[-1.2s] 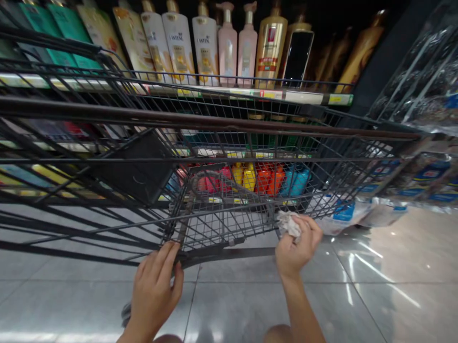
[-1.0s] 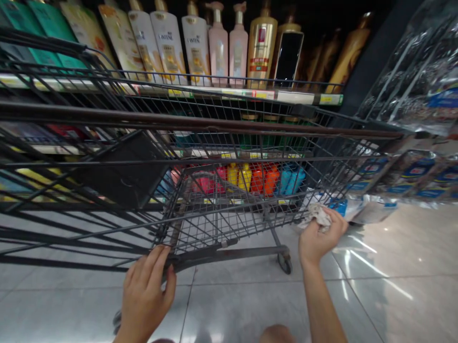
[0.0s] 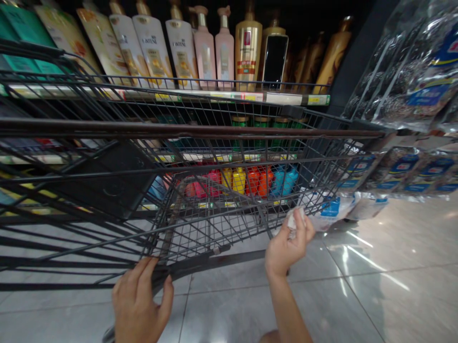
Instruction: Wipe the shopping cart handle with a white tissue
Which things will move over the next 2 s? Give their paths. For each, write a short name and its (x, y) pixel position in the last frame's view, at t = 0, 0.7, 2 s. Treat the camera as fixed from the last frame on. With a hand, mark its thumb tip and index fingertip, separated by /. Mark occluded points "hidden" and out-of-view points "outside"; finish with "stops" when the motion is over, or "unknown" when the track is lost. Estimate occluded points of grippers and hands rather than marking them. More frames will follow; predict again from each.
crumpled white tissue: (295, 218) (344, 200) (232, 254)
right hand: (288, 222)/(293, 210) (335, 199)/(341, 195) (231, 257)/(226, 249)

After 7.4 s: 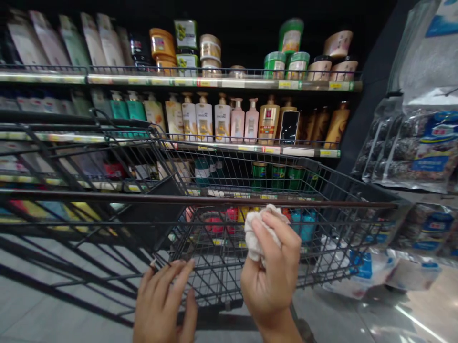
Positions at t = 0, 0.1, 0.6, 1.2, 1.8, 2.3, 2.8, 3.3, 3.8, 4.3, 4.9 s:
crumpled white tissue: (260, 232) (253, 232) (254, 240) (248, 237) (235, 235) (227, 238) (182, 240) (203, 233) (263, 255) (234, 243) (241, 228)
left hand: (186, 286)/(191, 264) (186, 288)/(196, 267) (189, 290)/(199, 268) (192, 291)/(200, 268) (191, 291)/(201, 266) (183, 300)/(202, 271) (188, 299)/(199, 276) (186, 297)/(200, 270) (163, 287)/(176, 265) (193, 254)/(189, 227) (200, 256)/(191, 226)
right hand: (259, 241)/(252, 223) (253, 242)/(241, 225) (248, 245)/(243, 231) (242, 262)/(227, 248) (222, 255)/(206, 241) (219, 254)/(199, 240) (161, 263)/(147, 253) (191, 262)/(179, 249) (263, 251)/(254, 246) (228, 262)/(212, 254) (245, 242)/(237, 227)

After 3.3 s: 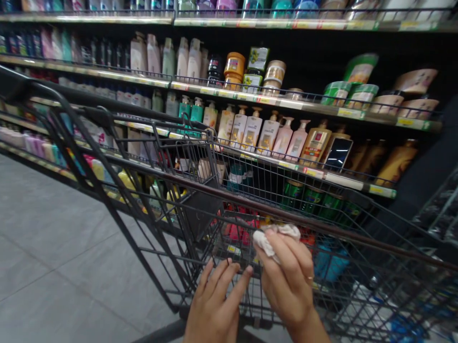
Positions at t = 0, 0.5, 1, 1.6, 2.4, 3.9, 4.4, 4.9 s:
crumpled white tissue: (273, 239) (330, 281) (291, 258) (321, 247) (302, 289) (339, 305) (279, 240) (271, 278)
left hand: (234, 294)/(250, 272) (229, 276)/(247, 261) (256, 255)/(262, 230) (261, 260)/(263, 229) (260, 259)/(264, 228) (255, 260)/(263, 227) (193, 243)/(207, 215) (173, 228)/(184, 202)
right hand: (262, 263)/(250, 247) (324, 276)/(327, 269) (284, 274)/(269, 261) (319, 262)/(323, 245) (308, 303)/(292, 290) (338, 308)/(338, 299) (270, 256)/(260, 240) (262, 290)/(250, 277)

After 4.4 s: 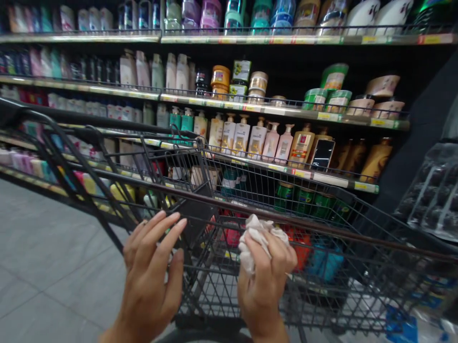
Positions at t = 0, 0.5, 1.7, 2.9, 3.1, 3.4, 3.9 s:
crumpled white tissue: (259, 240) (251, 276) (203, 237) (213, 280) (203, 274) (174, 237) (185, 266)
left hand: (179, 250)/(187, 221) (159, 237)/(168, 211) (169, 243)/(170, 215) (144, 248)/(155, 217) (136, 250)/(154, 216) (135, 250)/(153, 217) (118, 251)/(136, 218)
right hand: (252, 256)/(242, 242) (243, 289)/(232, 278) (200, 249)/(190, 229) (212, 296)/(197, 279) (202, 294)/(191, 281) (175, 252)/(158, 240) (179, 282)/(174, 269)

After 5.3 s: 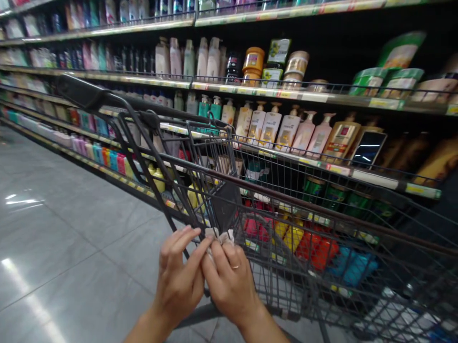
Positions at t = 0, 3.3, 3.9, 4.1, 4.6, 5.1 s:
crumpled white tissue: (219, 240) (356, 284) (351, 281) (367, 287) (370, 282) (308, 288)
left hand: (196, 254)/(213, 234) (253, 273)/(265, 256) (265, 274)/(280, 255) (266, 275)/(280, 256) (269, 280)/(280, 258) (273, 284)/(284, 259)
right hand: (208, 265)/(203, 253) (354, 296)/(353, 276) (357, 288)/(364, 273) (373, 293)/(390, 278) (352, 278)/(385, 277) (316, 303)/(306, 285)

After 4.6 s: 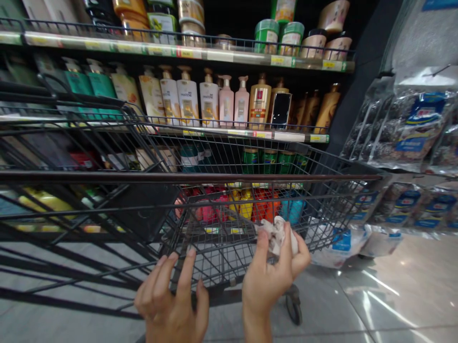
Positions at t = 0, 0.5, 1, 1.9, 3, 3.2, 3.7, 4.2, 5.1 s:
crumpled white tissue: (278, 235) (229, 269) (226, 273) (251, 288) (263, 264) (266, 269) (289, 248) (279, 267) (286, 273)
left hand: (198, 278)/(191, 255) (199, 281)/(194, 255) (195, 298)/(198, 268) (199, 319)/(206, 284) (239, 303)/(242, 265) (240, 297)/(243, 265) (243, 290)/(244, 265) (244, 288)/(246, 257) (246, 287)/(248, 260)
right hand: (265, 239)/(287, 225) (239, 278)/(225, 267) (231, 281)/(215, 277) (253, 293)/(240, 289) (266, 265)/(257, 260) (273, 277)/(261, 266) (290, 251)/(283, 248) (285, 276)/(274, 264) (291, 286)/(281, 272)

